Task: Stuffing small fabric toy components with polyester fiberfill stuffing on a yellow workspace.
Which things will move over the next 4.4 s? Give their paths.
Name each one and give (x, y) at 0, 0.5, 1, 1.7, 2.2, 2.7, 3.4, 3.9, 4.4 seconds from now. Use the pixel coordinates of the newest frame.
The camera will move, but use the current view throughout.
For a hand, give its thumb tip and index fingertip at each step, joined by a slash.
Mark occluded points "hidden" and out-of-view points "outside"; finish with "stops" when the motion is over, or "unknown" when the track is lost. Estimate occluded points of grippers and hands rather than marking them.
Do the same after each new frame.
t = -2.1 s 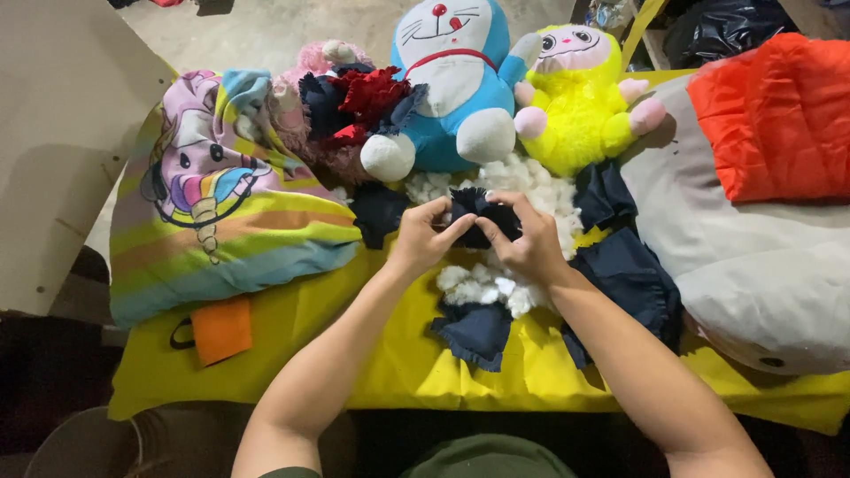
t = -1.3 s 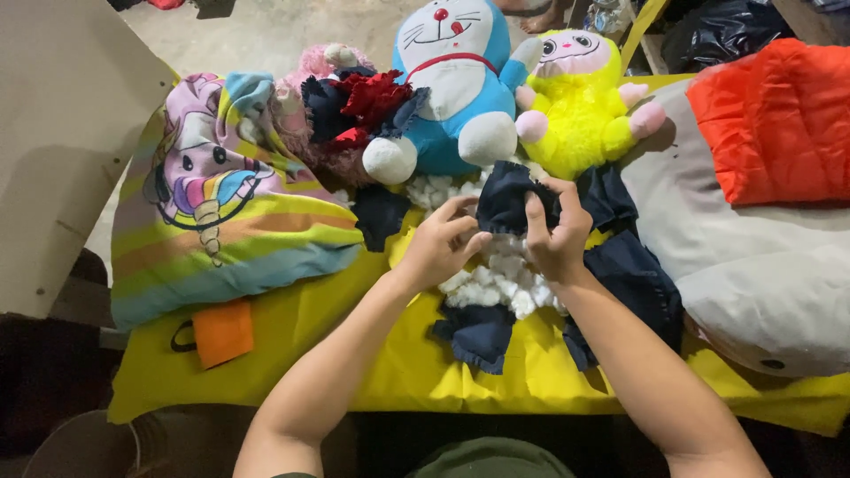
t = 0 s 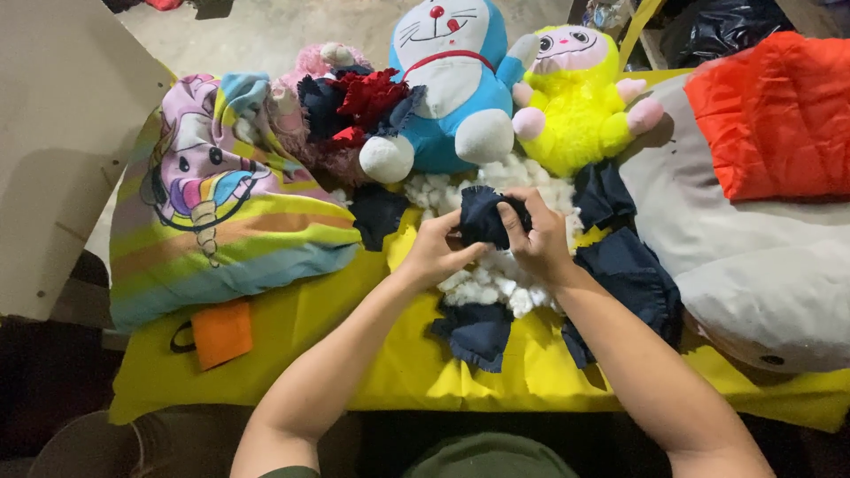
small navy fabric pouch: (490, 216) (472, 210) (471, 213) (474, 214) (477, 213) (483, 213) stops
left hand: (485, 245)/(479, 231) (481, 232)/(474, 211) (478, 231)/(477, 212) (479, 236)/(474, 231) (473, 226)/(463, 223) (471, 225)/(463, 220) (478, 231)/(472, 225) (477, 232)/(480, 220) (469, 225)/(466, 222)
right hand: (502, 203)/(502, 195) (494, 216)/(494, 198) (491, 218)/(492, 218) (488, 218)/(492, 213) (480, 224)/(485, 211) (486, 234)/(504, 244) (478, 233)/(493, 238) (486, 222)/(489, 219) (479, 222)/(487, 225)

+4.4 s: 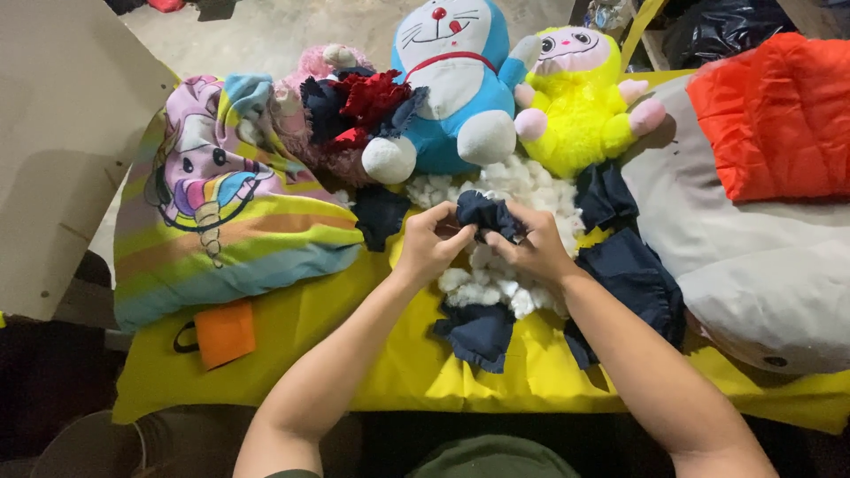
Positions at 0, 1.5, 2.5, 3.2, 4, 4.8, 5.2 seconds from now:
small navy fabric pouch: (487, 215) (514, 211) (492, 212) (480, 221) (474, 216) (470, 217) (461, 214)
left hand: (471, 225)/(468, 222) (481, 229)/(478, 205) (462, 212)/(475, 215) (480, 226)/(484, 230) (472, 223)/(473, 228) (467, 220)/(477, 217) (473, 223)/(471, 216)
right hand: (481, 223)/(489, 226) (516, 218)/(518, 216) (509, 205)/(507, 198) (497, 207)/(499, 196) (494, 205)/(500, 192) (497, 211)/(496, 198) (486, 221)/(481, 218)

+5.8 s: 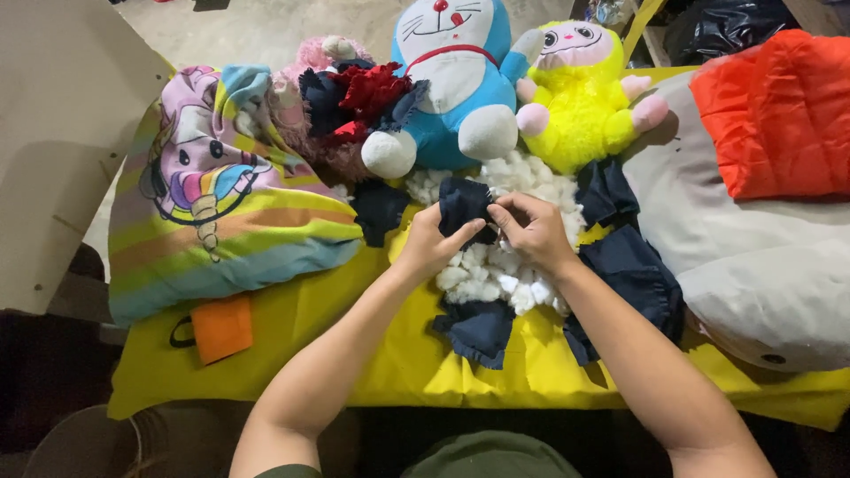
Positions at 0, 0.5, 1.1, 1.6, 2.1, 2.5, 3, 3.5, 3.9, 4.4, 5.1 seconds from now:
left hand: (477, 221)/(474, 212) (476, 222)/(469, 215) (475, 223)/(469, 216) (468, 222)/(467, 216) (476, 223)/(468, 220) (481, 223)/(474, 222) (475, 219)/(474, 213) (479, 222)/(476, 219) (479, 223)/(478, 219) (481, 227)/(481, 219) (487, 234)/(473, 240)
right hand: (488, 206)/(486, 213) (485, 214)/(483, 215) (487, 208)/(488, 208) (494, 204)/(493, 204) (493, 207)/(492, 206) (490, 207)/(494, 210) (493, 205)/(492, 204) (494, 207)/(494, 203) (488, 210)/(488, 210) (493, 208)/(491, 209) (502, 203)/(502, 201)

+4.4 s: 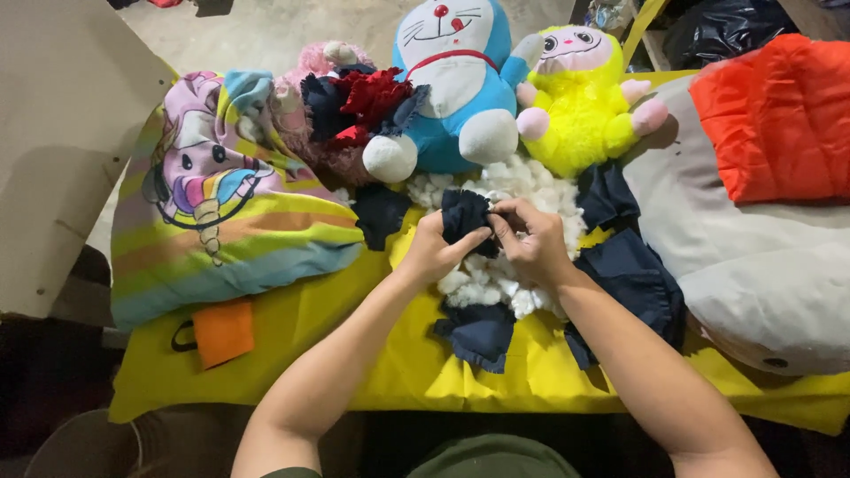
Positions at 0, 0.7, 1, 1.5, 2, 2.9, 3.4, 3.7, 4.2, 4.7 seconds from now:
small navy fabric pouch: (467, 219) (474, 220) (470, 213) (471, 207) (470, 212) (465, 211) (462, 208) (473, 204) (473, 205) (484, 202)
left hand: (482, 231)/(482, 223) (487, 238)/(474, 244) (482, 230)/(470, 239) (484, 218)/(463, 232) (487, 235)/(487, 221) (479, 233)/(481, 216) (482, 226)/(479, 216) (472, 230)/(469, 230) (475, 226)/(470, 223) (471, 228)/(466, 233)
right hand: (494, 212)/(491, 213) (502, 206)/(502, 205) (497, 220)/(499, 202) (503, 219)/(506, 203) (487, 218)/(492, 211) (489, 220)/(492, 211) (492, 216)/(492, 211) (507, 205)/(508, 200) (507, 209)/(505, 203) (522, 203)/(519, 196)

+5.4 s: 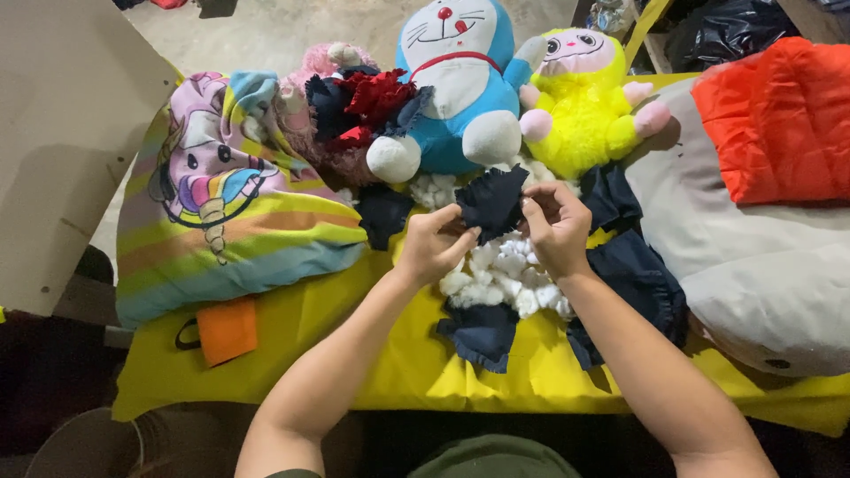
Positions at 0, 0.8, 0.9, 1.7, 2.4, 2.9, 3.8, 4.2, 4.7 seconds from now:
small navy fabric pouch: (491, 202) (522, 202) (523, 201) (508, 212) (492, 216) (495, 218) (631, 180) (678, 275) (629, 278)
left hand: (474, 230)/(467, 233) (482, 233)/(477, 226) (479, 232)/(478, 223) (481, 226)/(480, 224) (469, 220)/(470, 219) (473, 216)/(473, 208) (496, 253)/(494, 246) (493, 244)/(487, 246) (491, 243)/(486, 245)
right hand: (528, 200)/(526, 195) (525, 199)/(530, 196) (527, 200)/(531, 199) (502, 210)/(513, 214) (489, 222)/(518, 174) (498, 209)/(502, 225) (664, 179)/(662, 167) (698, 271)/(702, 277) (658, 290)/(668, 268)

